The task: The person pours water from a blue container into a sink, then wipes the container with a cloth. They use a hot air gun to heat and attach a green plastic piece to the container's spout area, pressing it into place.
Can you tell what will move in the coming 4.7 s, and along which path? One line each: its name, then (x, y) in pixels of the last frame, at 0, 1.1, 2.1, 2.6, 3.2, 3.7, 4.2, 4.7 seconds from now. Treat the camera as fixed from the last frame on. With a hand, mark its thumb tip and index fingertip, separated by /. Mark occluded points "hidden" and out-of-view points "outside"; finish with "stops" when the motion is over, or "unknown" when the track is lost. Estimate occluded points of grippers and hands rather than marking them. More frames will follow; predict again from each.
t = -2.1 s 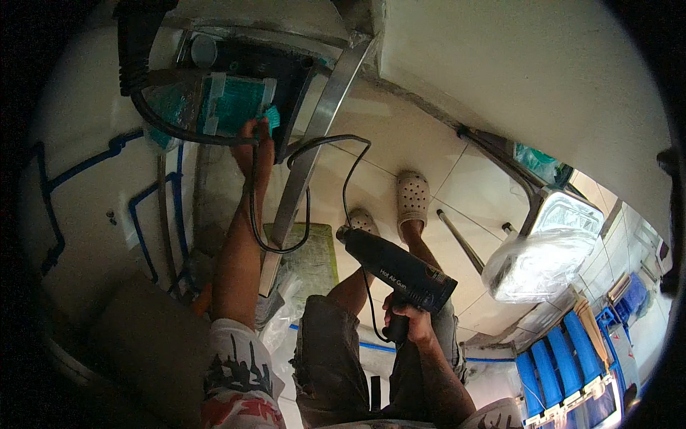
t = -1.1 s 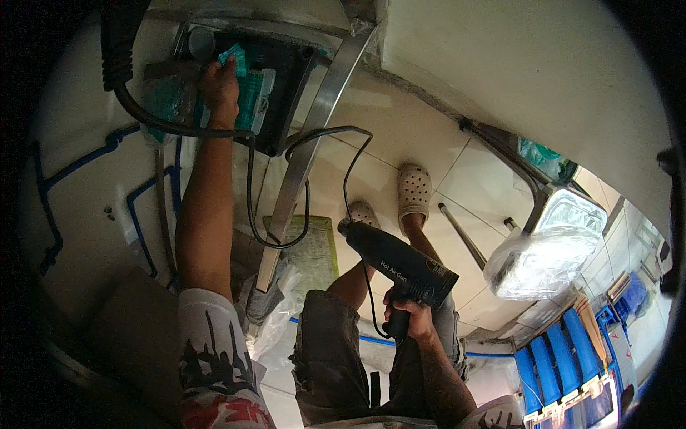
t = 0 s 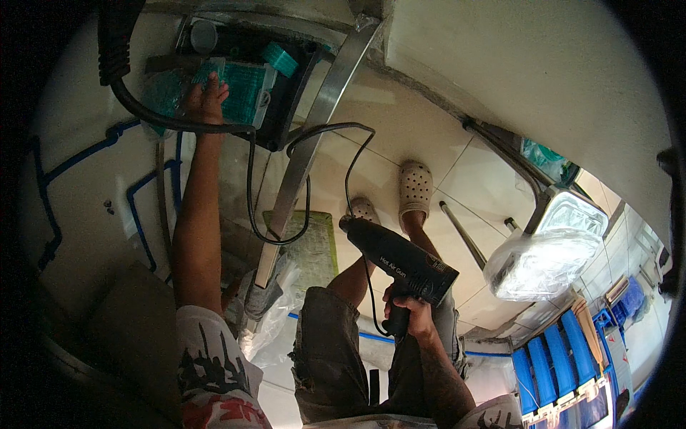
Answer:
black hot air gun: (403, 264) (401, 264) (400, 265) (401, 266) (446, 298) (600, 321) (628, 328) (616, 349)
left hand: (217, 74)/(213, 81) (253, 86)/(234, 82) (242, 105)/(239, 97) (242, 100)/(243, 93) (298, 359)/(285, 351) unknown
right hand: (395, 303)/(390, 288) (393, 303)/(386, 293) (394, 303)/(388, 287) (393, 304)/(388, 287) (430, 340)/(431, 328) (553, 371)/(557, 350) (580, 381)/(581, 358) (572, 400)/(568, 374)

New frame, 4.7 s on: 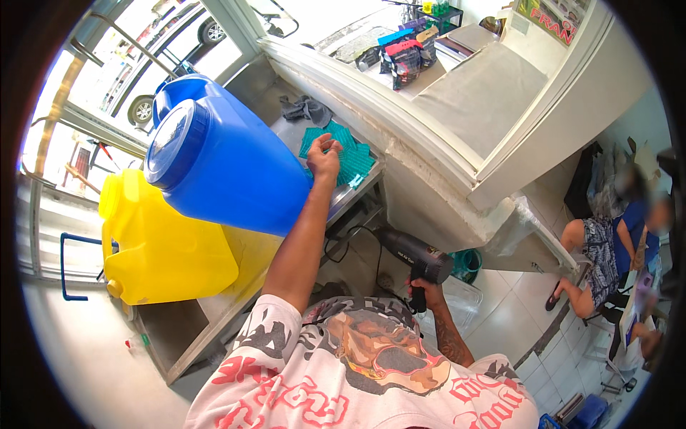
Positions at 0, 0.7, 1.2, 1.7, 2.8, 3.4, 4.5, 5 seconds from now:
black hot air gun: (416, 257) (450, 235) (356, 109) (435, 205) (444, 271) (434, 252) (392, 197) (393, 197)
small teal plastic seal: (327, 148) (156, 195) (251, 243) hidden hidden (350, 225) (328, 205) (328, 204)
left hand: (341, 146)/(329, 134) (156, 195)/(143, 188) (256, 239)/(246, 225) (342, 199)/(353, 190) (338, 134)/(329, 128) (355, 214)/(350, 224) (318, 205)/(326, 206) (317, 203)/(323, 201)
right hand: (413, 282)/(410, 276) (462, 275)/(430, 267) (368, 146)/(341, 112) (429, 244)/(414, 213) (429, 306)/(421, 277) (429, 289)/(414, 265) (382, 226)/(374, 210) (385, 227)/(376, 211)

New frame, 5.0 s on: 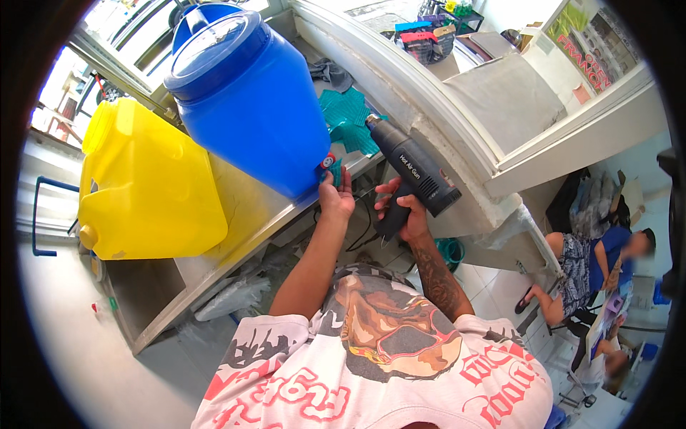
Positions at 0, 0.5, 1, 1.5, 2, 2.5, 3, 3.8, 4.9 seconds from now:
black hot air gun: (413, 172) (390, 116) (349, 122) (350, 141) (362, 136) (361, 147) (366, 151) (368, 156) (370, 175)
blue water container: (252, 107) (252, 107) (235, 112) (210, 123) stops
small teal plastic seal: (334, 171) (335, 166) (321, 181) (287, 218) (276, 207) (268, 203) (267, 201) (268, 200) (271, 197)
left hand: (323, 168)/(328, 167) (323, 162)/(325, 160) (312, 182)/(311, 174) (283, 214)/(281, 206) (273, 210)/(266, 210) (264, 207)/(256, 209) (265, 207)/(250, 206) (266, 208)/(259, 206) (280, 196)/(258, 195)
right hand: (401, 200)/(391, 183) (374, 151)/(360, 125) (337, 162)/(329, 120) (334, 178)/(323, 144) (364, 178)/(342, 150) (368, 190)/(341, 162) (372, 194)/(345, 163) (375, 197)/(349, 173) (377, 212)/(370, 196)

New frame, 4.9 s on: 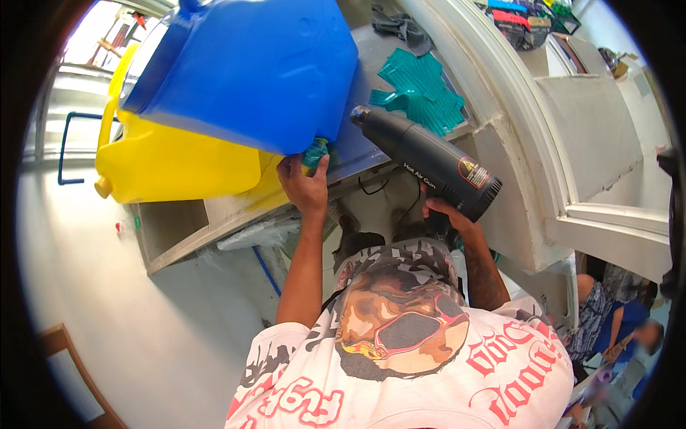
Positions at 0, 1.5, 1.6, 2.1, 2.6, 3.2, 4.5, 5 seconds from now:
black hot air gun: (431, 161) (438, 181) (439, 182) (418, 185) (408, 178) (403, 177) (396, 170) (396, 177)
left hand: (325, 155)/(301, 149) (325, 150)/(301, 146) (324, 148)/(301, 144) (311, 152)/(300, 148) (310, 148)/(304, 146) stops
right hand: (426, 204)/(424, 183) (435, 214)/(435, 202) (435, 213)/(436, 205) (424, 216)/(424, 206) (413, 206)/(414, 202) (406, 205)/(408, 192) (400, 199)/(401, 195) (401, 209)/(404, 182)

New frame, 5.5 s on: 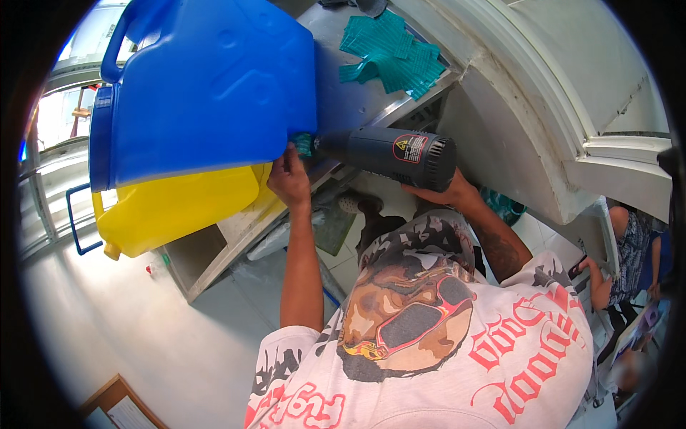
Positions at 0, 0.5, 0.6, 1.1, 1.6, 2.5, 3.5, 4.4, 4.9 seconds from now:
black hot air gun: (391, 157) (387, 137) (386, 140) (377, 128) (377, 122) (381, 134) (384, 140) (411, 143) (411, 126)
small teal plastic seal: (303, 145) (304, 144) (306, 143) (292, 149) (281, 160) (312, 155) stops
left hand: (292, 145)/(285, 144) (300, 145)/(286, 144) (299, 145)/(285, 144) (290, 150)/(284, 145) (299, 145)/(297, 144) (312, 137)/(308, 131) (348, 117)/(348, 108) (332, 127)/(335, 118) (321, 122)/(319, 112)
right hand: (404, 193)/(403, 161) (395, 167)/(395, 168) (395, 170)/(396, 173) (389, 166)/(388, 152) (396, 157)/(394, 122) (398, 156)/(397, 130) (416, 148)/(412, 126) (424, 162)/(425, 146) (418, 151)/(411, 155)

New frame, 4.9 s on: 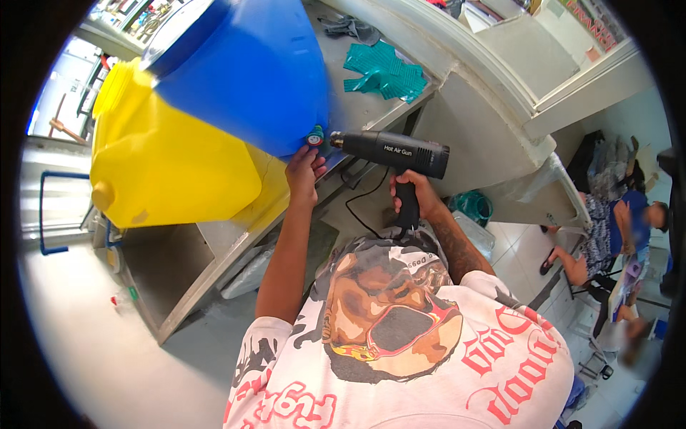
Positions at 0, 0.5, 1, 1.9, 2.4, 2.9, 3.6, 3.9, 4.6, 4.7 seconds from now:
black hot air gun: (392, 153) (357, 141) (351, 135) (385, 165) (372, 158) (396, 162) (438, 156) (443, 54) outside outside
large teal plastic seal band: hidden hidden hidden hidden hidden hidden (330, 50) (127, 93) (162, 44) (153, 55)
left hand: (311, 152)/(310, 145) (261, 178)/(259, 167) (262, 180)/(256, 168) (297, 182)/(297, 172) (290, 185)/(291, 176) (340, 111)/(341, 103) (281, 45)/(270, 30) (116, 63)/(109, 65) (168, 7)/(152, 46) (157, 9)/(139, 53)
right hand: (399, 176)/(393, 181) (366, 167)/(366, 169) (358, 160)/(358, 164) (409, 199)/(404, 167) (385, 187)/(388, 176) (405, 189)/(406, 188) (464, 177)/(450, 175) (476, 95)/(446, 96) outside/(189, 1) outside/(184, 9)

